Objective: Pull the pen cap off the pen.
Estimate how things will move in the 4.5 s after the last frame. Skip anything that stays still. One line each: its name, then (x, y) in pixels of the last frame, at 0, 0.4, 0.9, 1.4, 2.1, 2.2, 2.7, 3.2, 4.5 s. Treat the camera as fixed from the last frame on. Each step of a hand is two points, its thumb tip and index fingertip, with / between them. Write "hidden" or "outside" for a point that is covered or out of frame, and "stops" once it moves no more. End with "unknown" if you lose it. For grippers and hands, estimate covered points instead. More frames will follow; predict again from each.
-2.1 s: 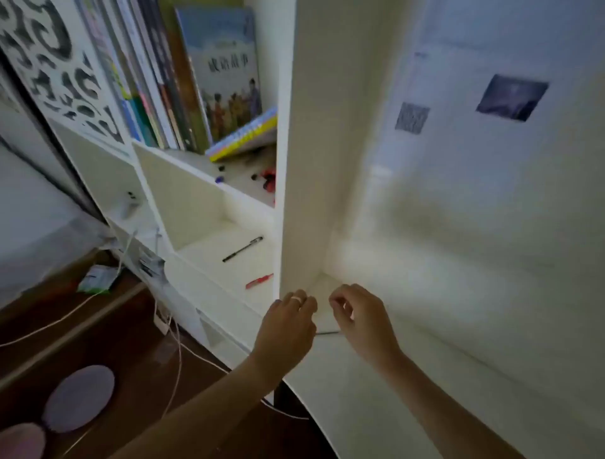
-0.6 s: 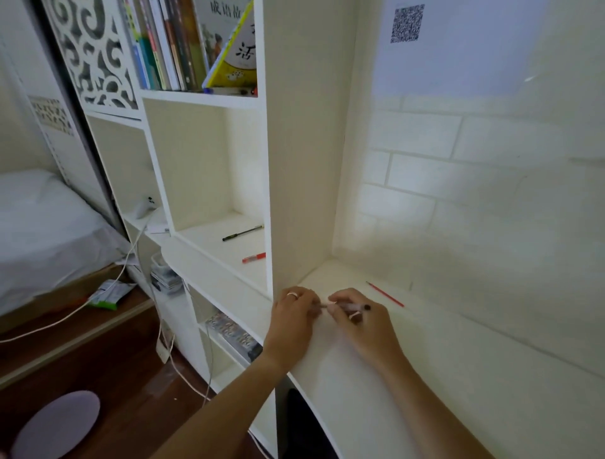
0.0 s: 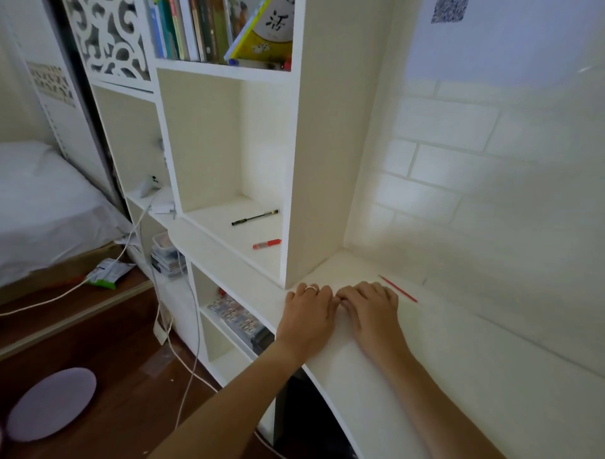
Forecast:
clear pen barrel: (363, 304) (369, 308) (376, 312) (365, 302) (361, 301) (360, 299) (344, 292) (349, 293) (348, 297)
small black pen end cap: (390, 302) (394, 302) (412, 322) (402, 312) (398, 305) (399, 304) (381, 299) (363, 294) (362, 297)
left hand: (332, 292)/(326, 304) (322, 294)/(320, 310) (314, 293)/(322, 304) (304, 287)/(312, 281) (308, 283)/(311, 275) (312, 281)/(316, 274) (311, 288)/(319, 289) (325, 300)/(337, 296) (317, 303)/(335, 303)
right hand: (347, 300)/(339, 301) (339, 301)/(339, 305) (344, 297)/(349, 308) (355, 301)/(347, 297) (350, 301)/(342, 297) (351, 300)/(342, 295) (360, 297)/(353, 294) (368, 286)/(363, 293) (368, 289)/(369, 308)

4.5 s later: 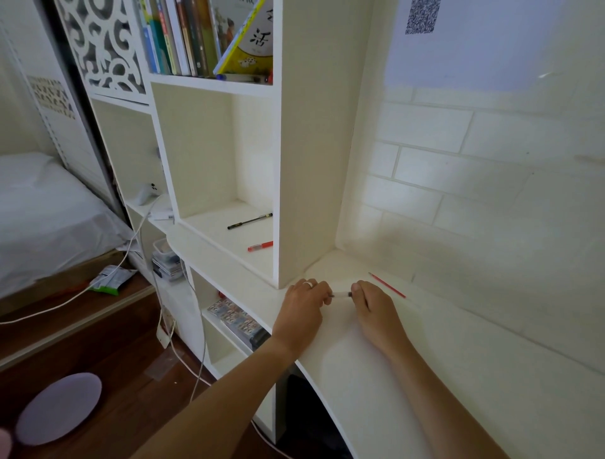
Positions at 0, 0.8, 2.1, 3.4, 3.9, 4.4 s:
small black pen end cap: (351, 294) (348, 290) (345, 290) (342, 272) (332, 269) (332, 271)
left hand: (309, 301)/(326, 300) (309, 298)/(325, 290) (309, 297)/(319, 302) (322, 288)/(322, 297) stops
right hand: (356, 286)/(358, 304) (356, 285)/(352, 298) (352, 293)/(346, 291) (347, 275)/(342, 271) (339, 273)/(331, 271) (352, 286)/(342, 284)

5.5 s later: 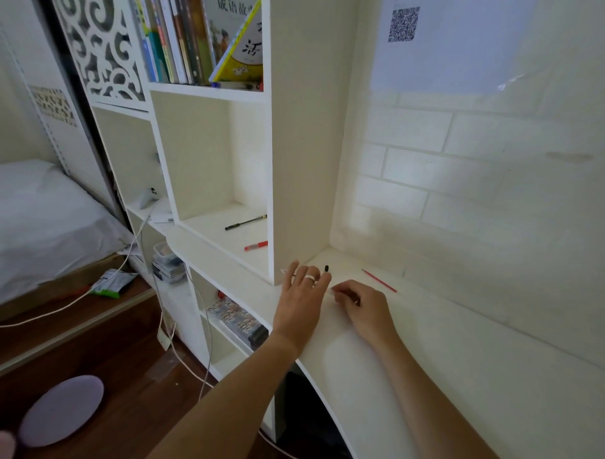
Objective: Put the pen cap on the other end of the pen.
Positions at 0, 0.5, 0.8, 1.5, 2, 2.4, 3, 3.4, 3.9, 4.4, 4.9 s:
clear pen barrel: (302, 278) hidden hidden hidden hidden (319, 284) (322, 285) (324, 285) (328, 287) (298, 294) (294, 295)
red ink refill: (380, 280) (374, 278) (378, 279) (377, 278) (369, 274) (342, 286) (336, 288) (329, 283) (305, 290) (270, 298) (264, 297)
left hand: (305, 290)/(321, 282) (290, 289)/(299, 275) (300, 285)/(305, 279) (307, 294)/(326, 280) (320, 282)/(319, 284) (313, 282)/(316, 284) (322, 285)/(325, 288) (320, 283)/(323, 287) (325, 286)/(325, 287) (322, 285)/(326, 284) (319, 287)/(318, 291)
right hand: (337, 293)/(331, 290) (382, 291)/(374, 286) (391, 292)/(389, 292) (398, 283)/(396, 279) (390, 283)/(384, 284) (364, 290)/(353, 289) (353, 291)/(345, 290) (353, 285)/(351, 275) (347, 287)/(343, 290) (339, 297)/(328, 293) (349, 279)/(345, 278)

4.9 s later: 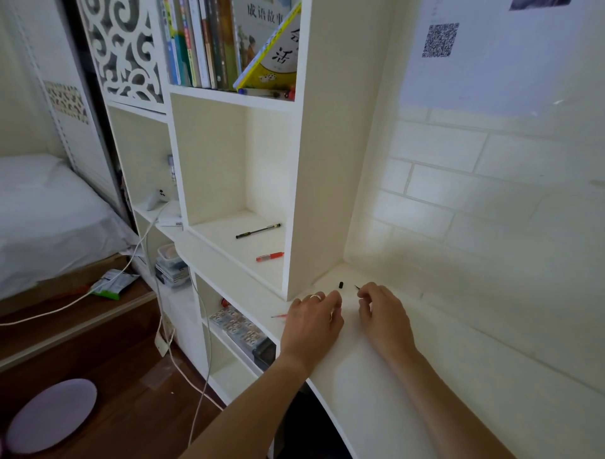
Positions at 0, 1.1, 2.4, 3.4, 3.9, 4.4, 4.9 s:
clear pen barrel: (308, 313) (311, 312) (337, 309) (335, 308) (336, 311) (339, 312) (348, 308)
red ink refill: (281, 316) (284, 314) (290, 315) (287, 308) (289, 309) (290, 311) (308, 305)
small black pen end cap: (340, 285) (348, 310) (348, 309) (346, 309) (346, 311) (348, 313) (361, 309)
left hand: (335, 307)/(334, 311) (339, 305)/(338, 308) (330, 314)/(342, 303) (321, 310)/(336, 308) (335, 306)/(338, 310) (338, 308)/(340, 311) (336, 301)/(340, 305)
right hand: (365, 299)/(361, 297) (351, 314)/(347, 311) (357, 303)/(354, 312) (349, 310)/(349, 316) (354, 304)/(353, 317) (355, 303)/(355, 323) (370, 299)/(367, 316)

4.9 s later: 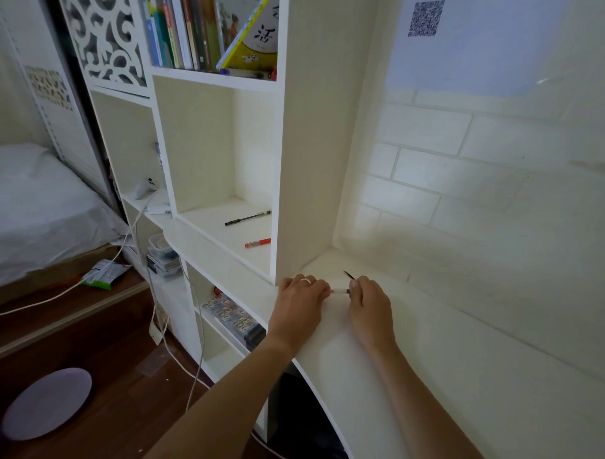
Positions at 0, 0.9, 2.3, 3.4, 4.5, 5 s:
clear pen barrel: (336, 292) (331, 280) (334, 280) (328, 285) (325, 291) (326, 296)
red ink refill: (296, 289) (326, 279) (332, 280) (328, 285) (325, 291) (326, 296)
left hand: (323, 285)/(328, 289) (303, 290)/(304, 269) (299, 286)/(311, 281) (301, 280)/(314, 280) (301, 289)/(313, 288) (306, 290)/(317, 284)
right hand: (357, 282)/(354, 298) (359, 286)/(350, 287) (366, 286)/(357, 285) (357, 283)/(348, 286) (344, 291)/(337, 292) (345, 297)/(336, 293)

